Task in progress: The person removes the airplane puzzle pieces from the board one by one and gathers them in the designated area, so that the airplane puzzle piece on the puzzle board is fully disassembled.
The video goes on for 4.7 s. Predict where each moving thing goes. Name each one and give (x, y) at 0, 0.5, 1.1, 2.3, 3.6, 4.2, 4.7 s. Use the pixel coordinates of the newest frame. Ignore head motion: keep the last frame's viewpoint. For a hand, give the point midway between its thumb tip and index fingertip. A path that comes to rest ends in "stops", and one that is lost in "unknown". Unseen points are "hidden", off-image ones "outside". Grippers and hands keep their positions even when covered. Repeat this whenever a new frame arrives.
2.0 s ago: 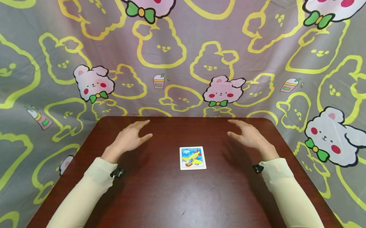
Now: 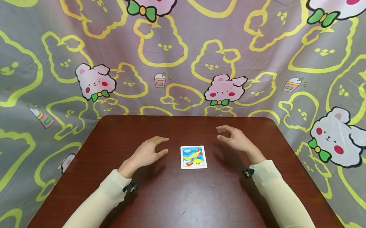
left hand: (168, 145) (171, 150) (177, 155) (185, 165) (189, 170) stops
right hand: (217, 133) (212, 135) (206, 138) (196, 144) (188, 147) stops

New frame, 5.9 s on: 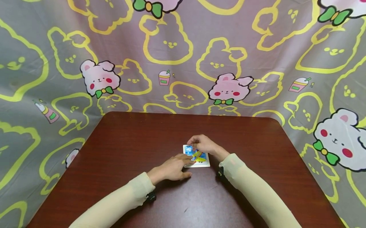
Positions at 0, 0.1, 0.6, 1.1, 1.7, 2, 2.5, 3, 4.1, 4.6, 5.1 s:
blue puzzle piece with white cloud: (189, 149) (189, 149) (189, 149) (189, 149) (189, 149) (188, 149) (189, 148) (189, 148) (191, 147) (201, 145) (209, 146)
right hand: (190, 146) (190, 146) (190, 146) (190, 145) (189, 146) (188, 146) (188, 147) (189, 146) (192, 147) (201, 145) (210, 144)

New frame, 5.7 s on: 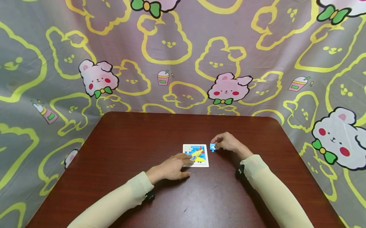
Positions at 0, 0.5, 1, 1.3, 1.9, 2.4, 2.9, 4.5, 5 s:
right hand: (214, 146) (214, 146) (212, 144) (207, 143) (196, 146) (195, 146) (194, 147) (194, 145) (197, 144)

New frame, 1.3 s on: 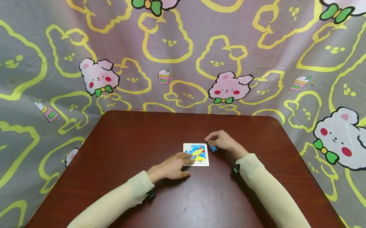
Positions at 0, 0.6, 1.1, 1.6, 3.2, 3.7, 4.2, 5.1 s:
blue sky puzzle piece: (195, 147) (195, 147) (195, 147) (195, 147) (194, 146) (197, 145) (205, 144) (219, 144)
right hand: (207, 143) (197, 145) (196, 146) (195, 146) (195, 145) (197, 143) (205, 141) (219, 141)

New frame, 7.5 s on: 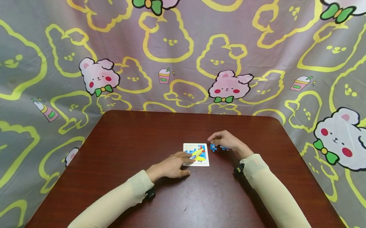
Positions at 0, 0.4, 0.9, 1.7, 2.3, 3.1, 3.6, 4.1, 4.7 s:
puzzle piece with red airplane tail: (202, 148) (202, 148) (202, 148) (202, 147) (202, 147) (202, 147) (207, 145) (214, 144) (226, 145)
right hand: (210, 142) (205, 144) (202, 144) (202, 145) (202, 145) (202, 146) (208, 141) (215, 141) (226, 142)

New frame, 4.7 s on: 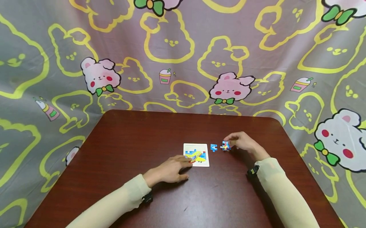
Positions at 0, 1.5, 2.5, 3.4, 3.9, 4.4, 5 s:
puzzle piece with red airplane tail: (226, 145) (236, 148) hidden (237, 149) stops
right hand: (226, 142) (237, 144) (216, 145) (197, 148) (193, 152) stops

